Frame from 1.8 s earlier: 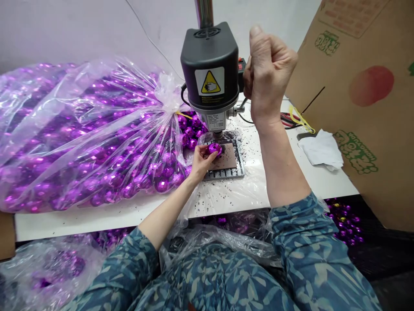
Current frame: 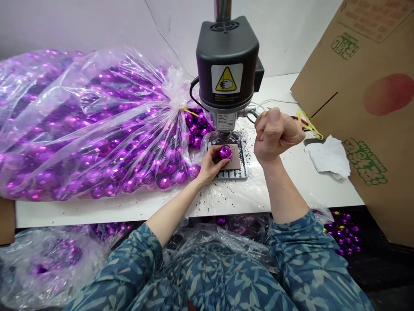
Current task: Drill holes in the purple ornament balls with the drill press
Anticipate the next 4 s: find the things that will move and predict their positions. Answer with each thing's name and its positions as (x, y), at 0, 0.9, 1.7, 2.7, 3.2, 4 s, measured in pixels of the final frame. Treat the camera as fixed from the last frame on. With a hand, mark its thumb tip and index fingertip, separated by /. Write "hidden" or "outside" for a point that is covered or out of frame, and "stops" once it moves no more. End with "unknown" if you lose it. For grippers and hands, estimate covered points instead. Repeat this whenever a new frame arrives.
drill press feed lever: (256, 119) (254, 119) (252, 109) (252, 109) (255, 103) (256, 105)
purple ornament ball: (226, 153) (226, 153) (226, 153) (225, 153) (218, 168) (236, 233)
left hand: (230, 159)/(223, 147) (230, 159)/(224, 147) (230, 159)/(223, 147) (229, 159)/(222, 147) (220, 176)/(215, 163) (238, 231)/(239, 226)
right hand: (273, 113)/(268, 138) (265, 123)/(266, 145) (283, 63)/(270, 116) (283, 71)/(270, 118) (286, 36)/(278, 83) (273, 40)/(272, 78)

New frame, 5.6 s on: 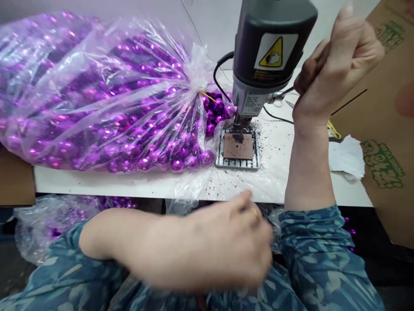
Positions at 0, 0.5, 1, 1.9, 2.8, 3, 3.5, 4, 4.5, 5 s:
drill press feed lever: (291, 89) (294, 88) (295, 87) (301, 88) (289, 97) (288, 101) (287, 104) (295, 90) stops
purple ornament ball: hidden hidden (228, 146) (236, 140) (240, 142) (240, 143) (241, 142) (236, 215) hidden hidden
left hand: (240, 220)/(250, 226) (215, 132)/(221, 131) (228, 148)/(236, 144) (239, 145)/(231, 136) (244, 149)/(239, 136) (244, 149)/(238, 136) (244, 149)/(239, 137) (232, 225)/(242, 218) (206, 136)/(212, 132) (216, 126)/(220, 126)
right hand: (367, 2)/(330, 63) (389, 2)/(325, 69) outside/(321, 74) outside/(318, 75) (338, 73)/(303, 118) (316, 97)/(296, 129) (305, 106)/(293, 135) (355, 19)/(320, 80) (366, 14)/(318, 81) (366, 23)/(313, 86)

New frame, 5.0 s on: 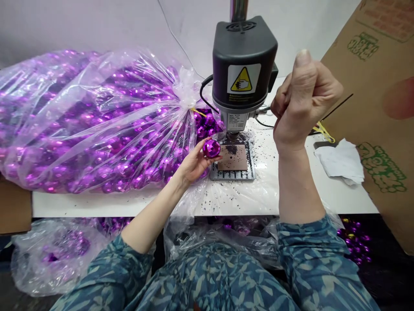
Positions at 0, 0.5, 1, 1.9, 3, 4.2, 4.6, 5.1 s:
purple ornament ball: (212, 149) (222, 155) (222, 150) (232, 154) (232, 154) hidden hidden hidden
left hand: (206, 140)/(211, 140) (214, 145)/(218, 145) (224, 151)/(219, 141) (236, 161)/(231, 148) (237, 159)/(230, 148) (205, 138)/(209, 131) (212, 140)/(214, 142) (227, 150)/(220, 143)
right hand: (313, 54)/(286, 103) (325, 55)/(290, 104) (322, 59)/(287, 105) (322, 67)/(287, 107) unknown

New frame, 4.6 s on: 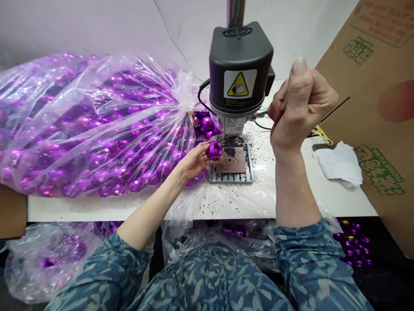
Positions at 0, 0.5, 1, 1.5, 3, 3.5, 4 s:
purple ornament ball: (214, 151) (222, 152) (224, 152) (231, 156) (231, 157) (241, 235) hidden
purple ornament ball: hidden (200, 150) (200, 150) (200, 150) (200, 150) (200, 150) (203, 141)
left hand: (210, 143)/(213, 144) (226, 153)/(218, 146) (226, 153)/(219, 147) (233, 163)/(228, 151) (233, 162)/(228, 150) (241, 224)/(245, 206) (208, 148)/(208, 136)
right hand: (306, 58)/(282, 108) (320, 57)/(285, 109) (329, 50)/(282, 103) (334, 6)/(285, 82) (280, 106)/(263, 127) (298, 55)/(285, 101) (316, 58)/(285, 106)

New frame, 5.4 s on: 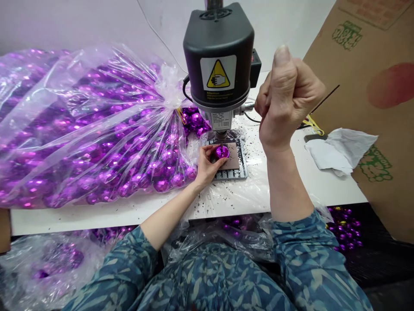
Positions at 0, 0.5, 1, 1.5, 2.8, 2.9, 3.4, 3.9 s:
drill press feed lever: (253, 105) (251, 111) (253, 115) (251, 108) stops
purple ornament ball: hidden hidden hidden hidden (197, 127) (197, 134) (213, 146) (221, 151)
left hand: (228, 157)/(213, 147) (229, 157)/(219, 147) (229, 158)/(219, 148) (227, 158)/(216, 150) (203, 129)/(198, 122) (199, 131)/(193, 127) (217, 150)/(210, 139) (224, 157)/(220, 145)
right hand: (308, 50)/(273, 101) (282, 83)/(271, 126) (265, 118)/(269, 143) (286, 69)/(267, 116) (293, 44)/(270, 105) (290, 47)/(270, 105) (303, 49)/(273, 106) (304, 53)/(273, 105)

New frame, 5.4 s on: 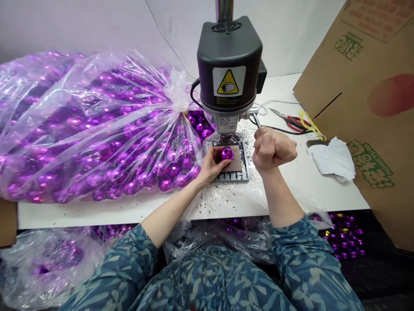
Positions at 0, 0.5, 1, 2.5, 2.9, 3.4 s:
drill press feed lever: (257, 123) (259, 112) (259, 110) (262, 112) (261, 114) (257, 121)
purple ornament ball: (227, 155) (226, 184) hidden hidden hidden hidden
left hand: (231, 160)/(223, 150) (235, 189)/(226, 179) (210, 152)/(218, 149) (229, 161)/(223, 148) stops
right hand: (264, 135)/(268, 154) (325, 45)/(273, 98) (301, 46)/(274, 101) (303, 58)/(275, 108) (294, 73)/(271, 118) (272, 122)/(271, 146)

